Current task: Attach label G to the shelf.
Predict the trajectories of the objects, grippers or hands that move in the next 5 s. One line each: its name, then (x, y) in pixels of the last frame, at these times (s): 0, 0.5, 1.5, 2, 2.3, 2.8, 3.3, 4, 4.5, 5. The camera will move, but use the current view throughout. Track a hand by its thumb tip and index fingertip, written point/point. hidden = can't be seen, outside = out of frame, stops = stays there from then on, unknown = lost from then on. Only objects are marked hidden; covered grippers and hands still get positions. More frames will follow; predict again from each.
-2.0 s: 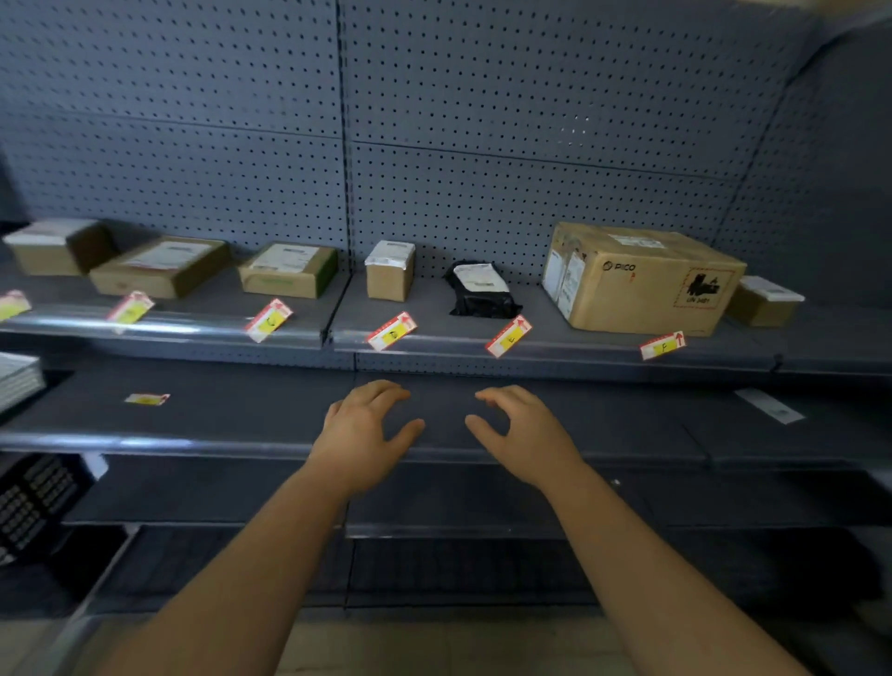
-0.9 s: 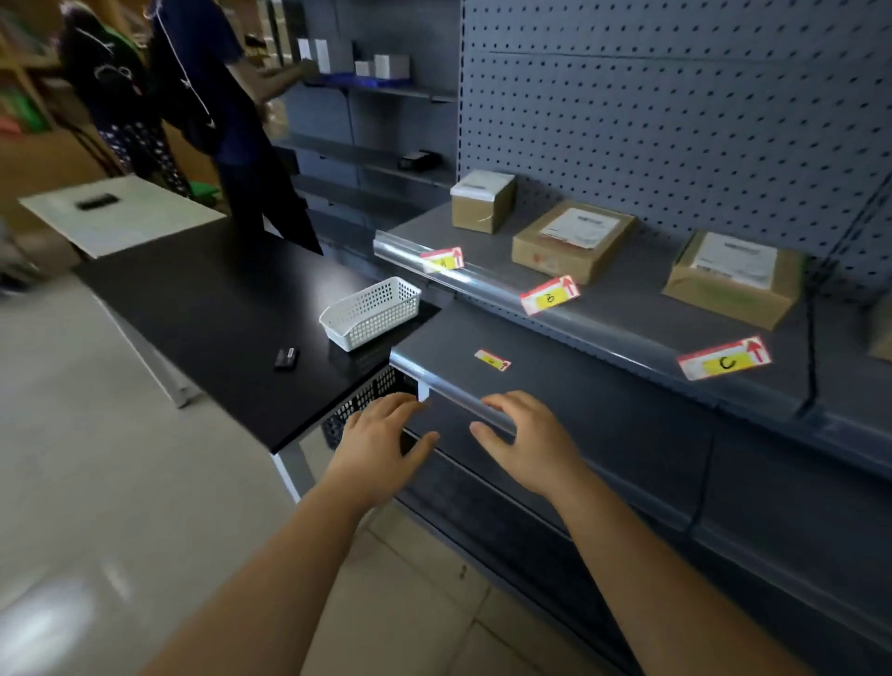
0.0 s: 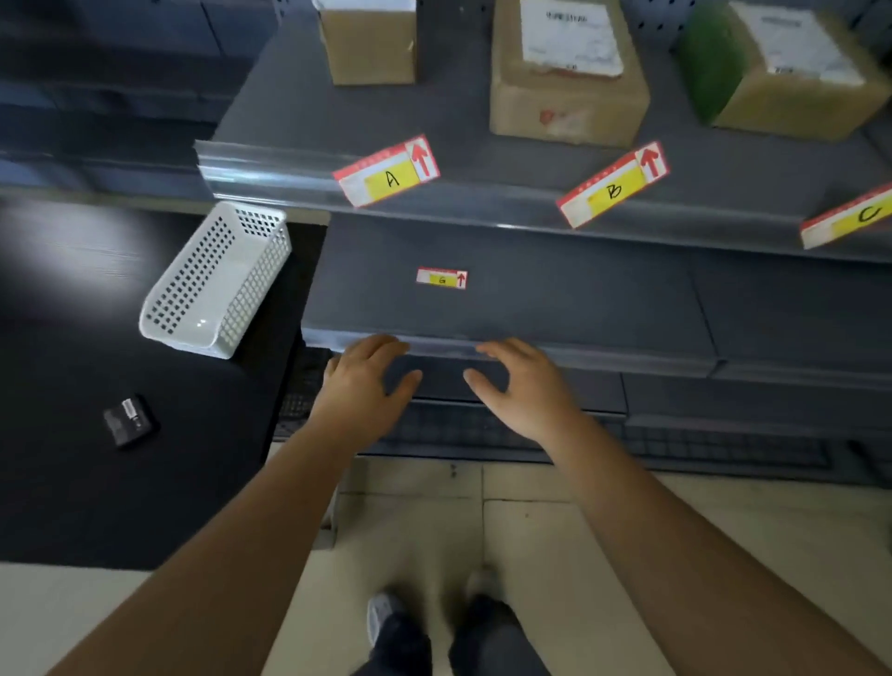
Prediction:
red and yellow label G: (442, 279) (442, 279) (442, 279) (449, 296) (445, 305) (458, 302) (575, 337) outside outside outside
left hand: (413, 373)/(403, 343) (428, 330)/(419, 307) (407, 307)/(400, 290) (405, 310)/(398, 293) (405, 313)/(398, 294) (426, 315)/(424, 270) (542, 349)/(551, 306) outside outside outside
right hand: (468, 370)/(477, 348) (472, 329)/(481, 311) (454, 303)/(463, 290) (461, 302)/(470, 285) (465, 301)/(464, 297) (486, 297)/(478, 293) (619, 336)/(612, 330) outside outside outside

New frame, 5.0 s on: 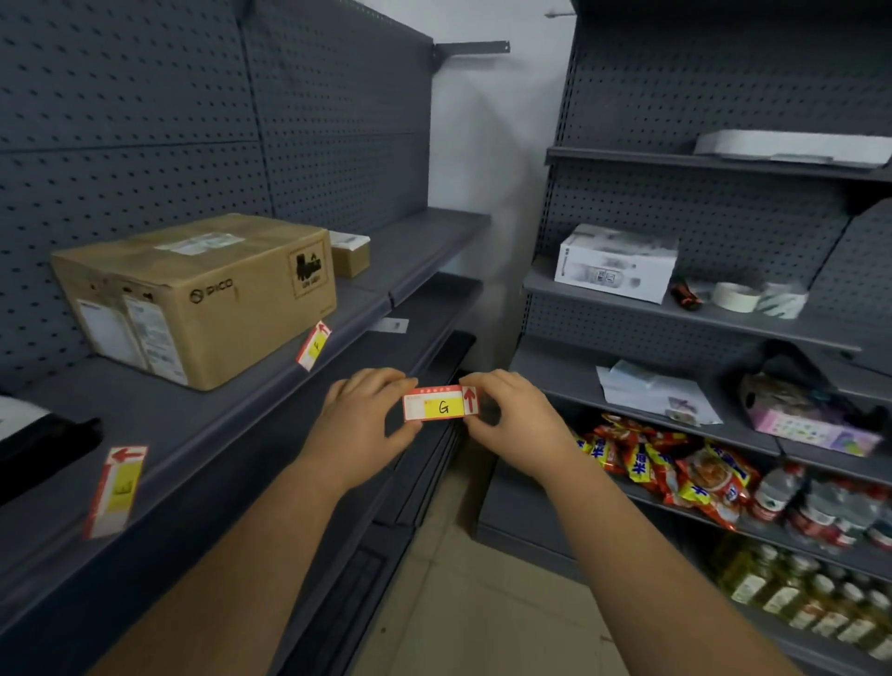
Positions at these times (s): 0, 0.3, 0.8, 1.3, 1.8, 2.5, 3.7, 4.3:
red and yellow label G: (440, 404) (480, 336) (488, 298) (455, 268) (431, 259) (411, 265) (404, 268) (405, 269)
left hand: (417, 422)/(415, 378) (464, 348)/(460, 316) (477, 306)/(472, 284) (447, 276)/(440, 257) (430, 270)/(415, 251) (426, 290)/(409, 280) (412, 296)/(400, 287) (419, 282)/(403, 287)
right hand: (467, 416)/(459, 381) (502, 343)/(494, 318) (505, 304)/(498, 285) (471, 271)/(461, 253) (446, 250)/(439, 242) (425, 249)/(419, 247) stops

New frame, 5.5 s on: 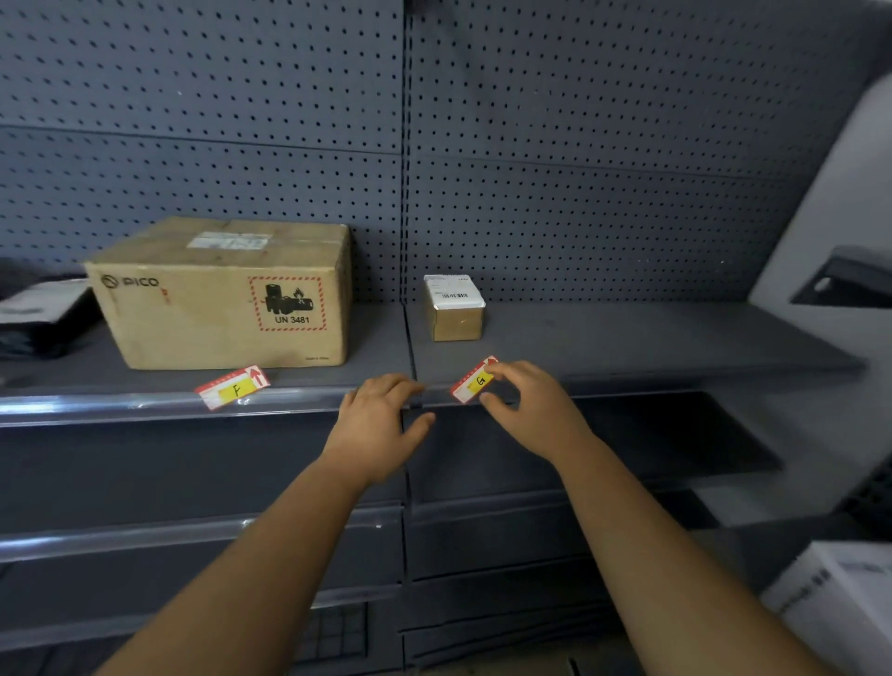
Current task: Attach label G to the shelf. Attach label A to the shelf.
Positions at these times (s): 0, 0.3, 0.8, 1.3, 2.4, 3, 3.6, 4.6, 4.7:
left hand: (431, 413)/(423, 383) (303, 496)/(301, 450) outside outside outside outside outside outside outside
right hand: (485, 395)/(485, 368) (383, 480)/(398, 441) outside outside outside outside outside outside outside

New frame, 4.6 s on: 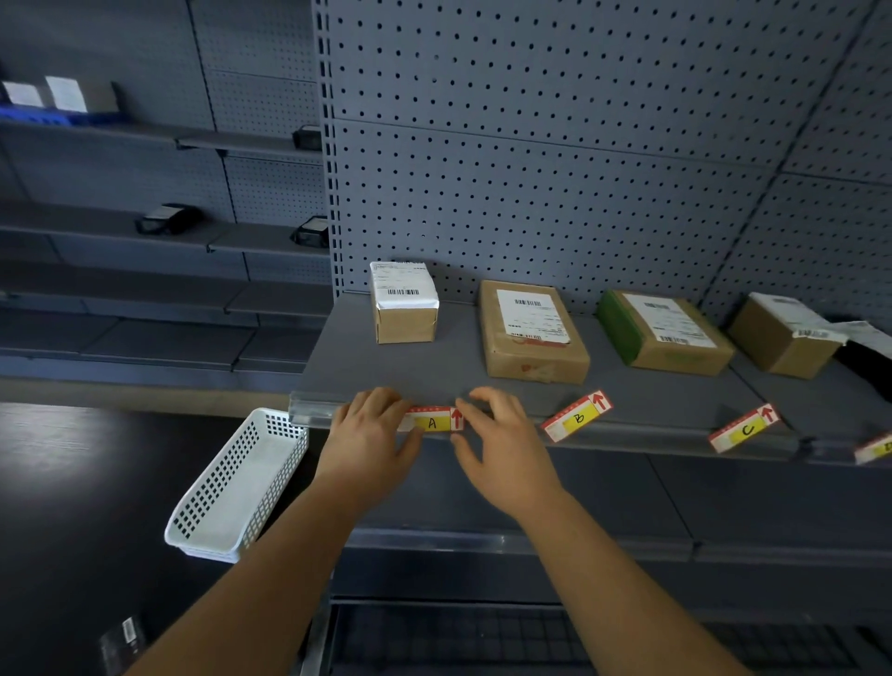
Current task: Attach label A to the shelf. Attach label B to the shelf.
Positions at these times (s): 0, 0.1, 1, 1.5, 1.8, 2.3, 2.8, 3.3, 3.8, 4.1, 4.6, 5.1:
red and yellow label B: (577, 415) (577, 415) (577, 415) (577, 415) (577, 415) (577, 415) (577, 415) (576, 418) (583, 422) (587, 431) stops
left hand: (416, 430)/(409, 409) (419, 434)/(411, 412) (420, 434)/(413, 410) (418, 437)/(413, 412) (416, 437)/(414, 413) (443, 445)/(442, 416) (537, 457)/(527, 424) (574, 451)/(564, 418) (573, 445)/(561, 417) (577, 445)/(562, 419) stops
right hand: (456, 434)/(460, 399) (452, 437)/(457, 401) (451, 438)/(455, 407) (449, 439)/(452, 405) (449, 439)/(453, 406) (511, 447)/(516, 416) (606, 449)/(603, 423) (601, 434)/(601, 387) (606, 441)/(607, 402) (618, 456)/(619, 420) stops

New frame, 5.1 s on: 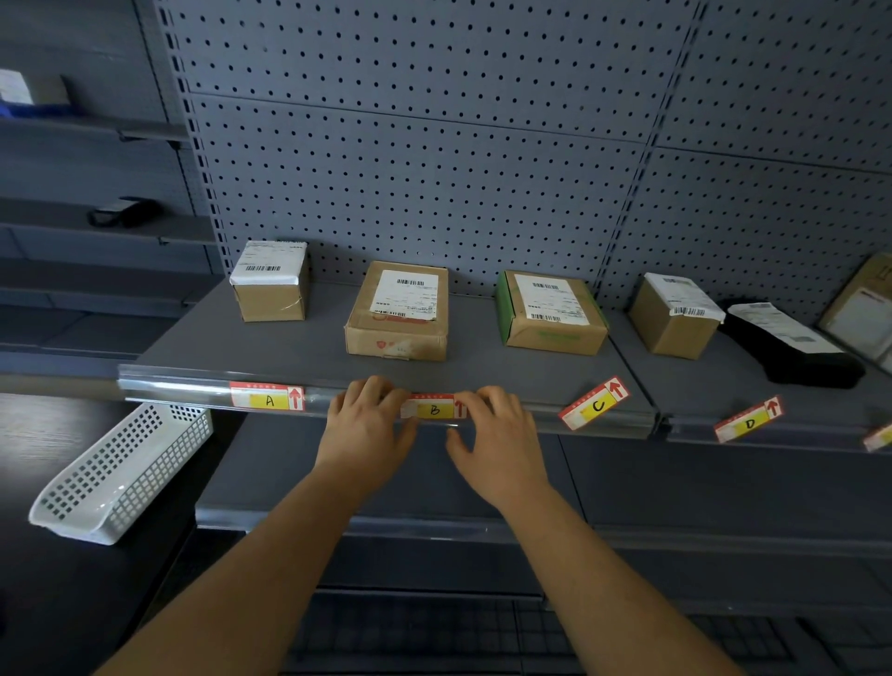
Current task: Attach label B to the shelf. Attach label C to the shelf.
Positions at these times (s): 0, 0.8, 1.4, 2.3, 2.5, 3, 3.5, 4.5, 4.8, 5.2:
red and yellow label C: (594, 403) (594, 403) (594, 403) (594, 403) (594, 403) (594, 403) (594, 403) (606, 416) stops
left hand: (413, 418)/(406, 395) (410, 434)/(407, 403) (419, 431)/(418, 398) (421, 425)/(422, 399) (421, 423)/(422, 399) (433, 431)/(434, 403) (521, 456)/(513, 428) (587, 427)/(573, 406) (599, 431)/(587, 410) (596, 429)/(586, 410)
right hand: (451, 431)/(457, 401) (448, 437)/(457, 398) (448, 431)/(455, 400) (440, 431)/(449, 399) (439, 431)/(448, 399) (488, 440)/(496, 416) (593, 465)/(593, 435) (636, 428)/(636, 399) (642, 446)/(643, 409) (636, 454)/(638, 412)

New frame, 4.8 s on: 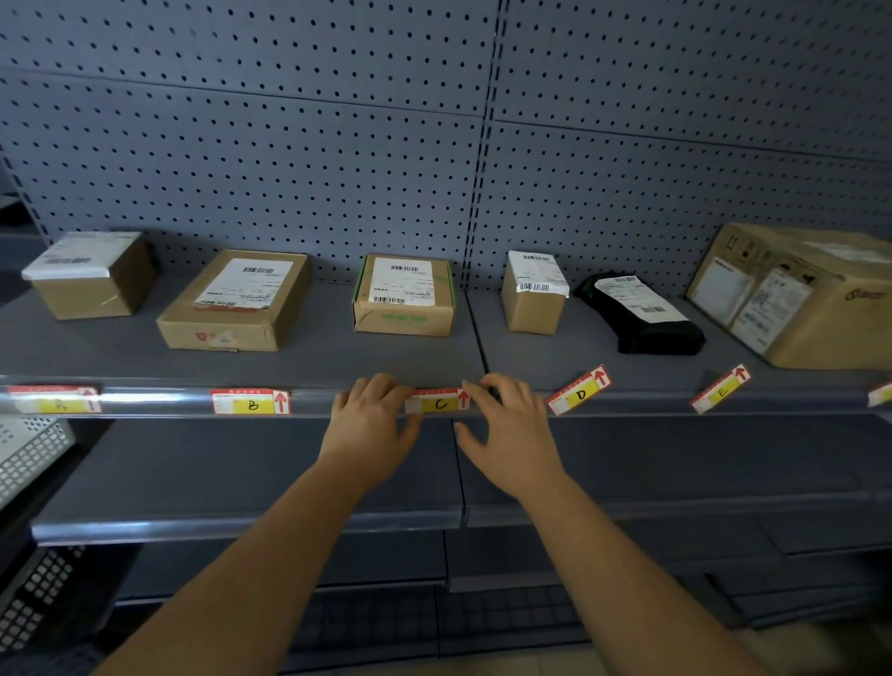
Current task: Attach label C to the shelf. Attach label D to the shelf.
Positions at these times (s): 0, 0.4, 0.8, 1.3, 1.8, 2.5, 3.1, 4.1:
left hand: (416, 412)/(411, 392) (416, 411)/(411, 392) (414, 413)/(411, 393) (413, 419)/(410, 393) (420, 419)/(416, 392) (498, 496)/(491, 457) (579, 428)/(564, 400) (582, 414)/(571, 396)
right hand: (460, 424)/(468, 387) (456, 432)/(464, 390) (451, 427)/(460, 393) (449, 425)/(458, 391) (458, 426)/(467, 390) (556, 504)/(562, 467) (637, 418)/(631, 387) (622, 423)/(618, 381)

